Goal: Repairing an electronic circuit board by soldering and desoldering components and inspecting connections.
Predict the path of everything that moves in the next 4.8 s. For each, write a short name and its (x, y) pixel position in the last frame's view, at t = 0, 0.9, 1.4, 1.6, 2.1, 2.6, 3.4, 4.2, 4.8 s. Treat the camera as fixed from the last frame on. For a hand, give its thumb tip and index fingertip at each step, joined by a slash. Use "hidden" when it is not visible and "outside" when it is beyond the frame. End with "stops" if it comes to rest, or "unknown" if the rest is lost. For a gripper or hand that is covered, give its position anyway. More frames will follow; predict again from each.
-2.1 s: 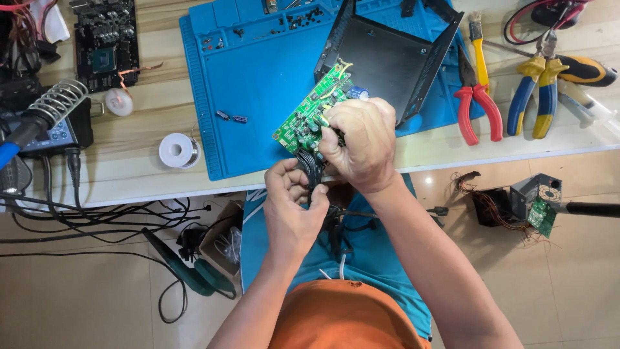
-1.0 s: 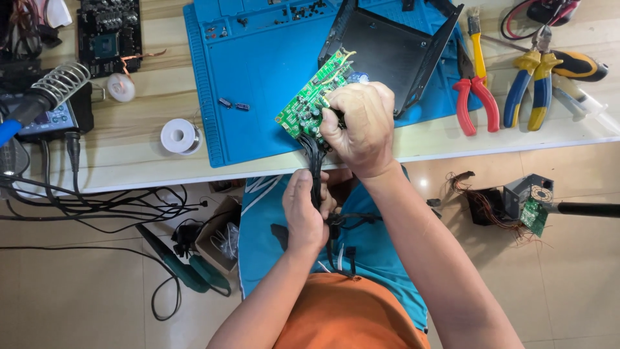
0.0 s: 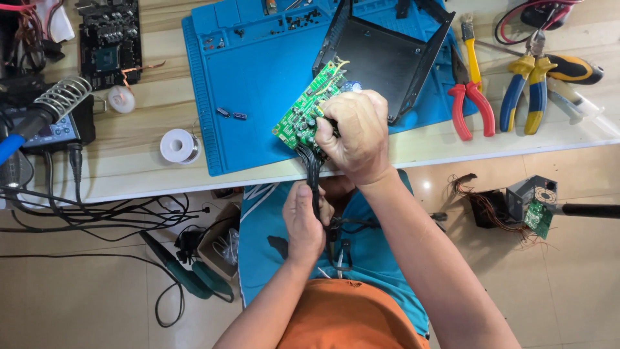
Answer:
left hand: (299, 185)/(323, 194) (315, 168)/(293, 141) (319, 165)/(296, 143) (320, 167)/(298, 143) (321, 166)/(300, 143) (322, 167)/(301, 145) (326, 168)/(301, 144) (332, 173)/(303, 146) (334, 173)/(304, 145)
right hand: (317, 116)/(324, 113) (339, 118)/(342, 113) (318, 132)/(325, 129) (314, 131)/(321, 130) (312, 126)/(318, 127) (312, 123)/(323, 126) (307, 130)/(319, 129) (315, 138)/(324, 135) (316, 136)/(325, 134)

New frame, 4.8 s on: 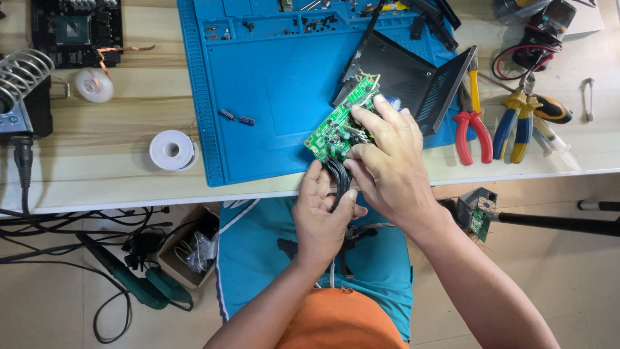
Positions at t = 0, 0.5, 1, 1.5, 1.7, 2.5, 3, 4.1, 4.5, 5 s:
left hand: (351, 194)/(316, 161) (352, 195)/(316, 160) (352, 196)/(317, 162) (353, 197)/(316, 163) (352, 197)/(316, 163) (353, 195)/(317, 159) (350, 195)/(315, 159) (345, 163)/(331, 168) (353, 178)/(327, 165) (356, 170)/(340, 153)
right hand: (343, 158)/(353, 156) (342, 158)/(351, 156) (342, 159)/(351, 157) (342, 158)/(352, 158) (342, 160)/(350, 159) (351, 165)/(344, 162) (353, 171)/(345, 161) (346, 152)/(352, 144) (352, 159)/(355, 154) (355, 161)/(359, 155)

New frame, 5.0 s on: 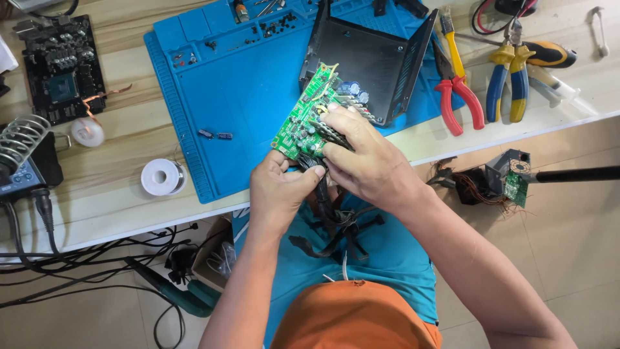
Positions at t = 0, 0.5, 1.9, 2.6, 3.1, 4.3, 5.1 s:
green circuit board with black cable bundle: (317, 118) (314, 118) (321, 119) (312, 89) (317, 99) (319, 101) (318, 105)
left hand: (327, 164)/(312, 151) (324, 166)/(312, 151) (330, 171)/(312, 151) (326, 154)/(309, 135) (333, 160)/(314, 138) (343, 162)/(315, 133) (333, 174)/(307, 148)
right hand: (322, 156)/(325, 150) (321, 153)/(323, 146) (329, 145)/(326, 138) (329, 111)/(327, 111) (331, 118)/(335, 122) (325, 131)/(333, 133) (325, 136)/(331, 130)

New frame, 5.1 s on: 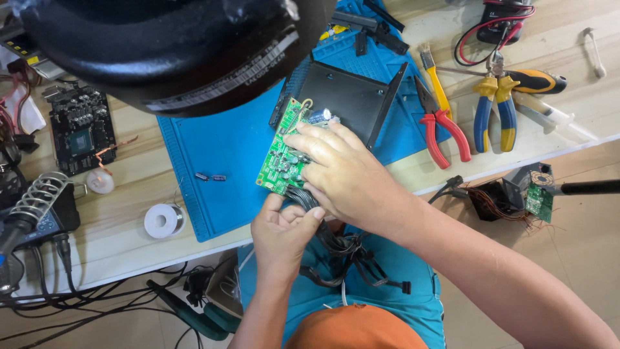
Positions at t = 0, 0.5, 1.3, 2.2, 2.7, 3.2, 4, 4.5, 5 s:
left hand: (316, 213)/(294, 186) (319, 216)/(293, 190) (320, 211)/(300, 195) (324, 216)/(295, 192) (326, 217)/(301, 198) (328, 216)/(304, 201) (327, 216)/(302, 198) (328, 216)/(303, 200) (329, 216)/(307, 203)
right hand: (297, 185)/(304, 178) (298, 186)/(309, 178) (297, 186)/(306, 178) (301, 187)/(310, 180) (311, 185)/(318, 182) stops

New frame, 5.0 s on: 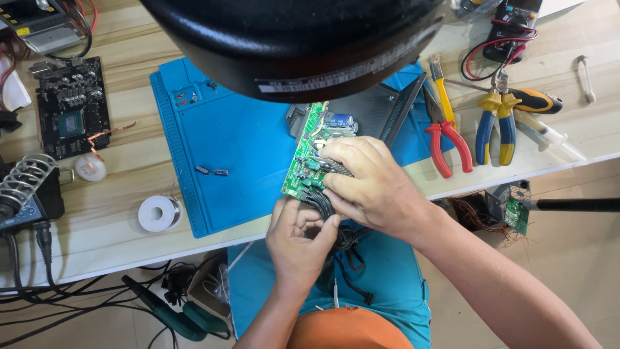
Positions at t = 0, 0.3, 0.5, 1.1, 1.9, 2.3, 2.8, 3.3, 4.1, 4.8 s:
small green capacitor: hidden hidden hidden hidden hidden hidden hidden (342, 223) (353, 263) (363, 273)
left hand: (336, 218)/(314, 203) (336, 218)/(312, 200) (334, 219)/(312, 201) (332, 217)/(307, 196) (335, 217)/(317, 199) (335, 216)/(318, 204) (333, 215)/(310, 202) (321, 215)/(279, 188) (347, 267)/(347, 255) (356, 275)/(354, 270)
right hand: (324, 188)/(331, 184) (323, 190)/(332, 185) (323, 189)/(330, 186) (321, 184)/(332, 188) (321, 187)/(330, 189) (323, 182)/(329, 190) (319, 183)/(326, 186) (346, 225)/(350, 220) (360, 272)/(358, 264) (367, 278)/(369, 267)

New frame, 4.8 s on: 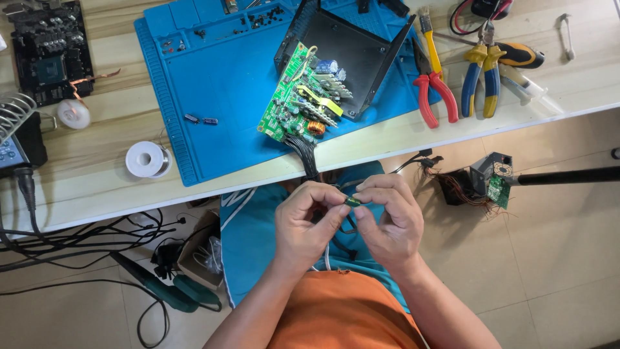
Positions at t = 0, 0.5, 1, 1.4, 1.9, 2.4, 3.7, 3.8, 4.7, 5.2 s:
green circuit board with black cable bundle: (302, 97) (302, 97) (302, 97) (302, 97) (302, 97) (302, 97) (310, 89) (311, 87) (300, 87) (299, 86)
left hand: (346, 205)/(344, 199) (347, 207)/(346, 202) (345, 207)/(349, 203) (345, 203)/(350, 203) (345, 200)/(349, 202) (348, 207)/(351, 205) (276, 108)/(283, 107) (277, 108)/(285, 107) (278, 113)/(289, 107) (277, 110)/(291, 106)
right hand: (356, 204)/(358, 198) (360, 208)/(362, 200) (359, 209)/(360, 201) (359, 209)/(360, 202) (364, 203)/(363, 197) (365, 206)/(361, 199) (353, 201)/(351, 195) (365, 184)/(362, 181) (296, 112)/(298, 107) (294, 110)/(301, 107)

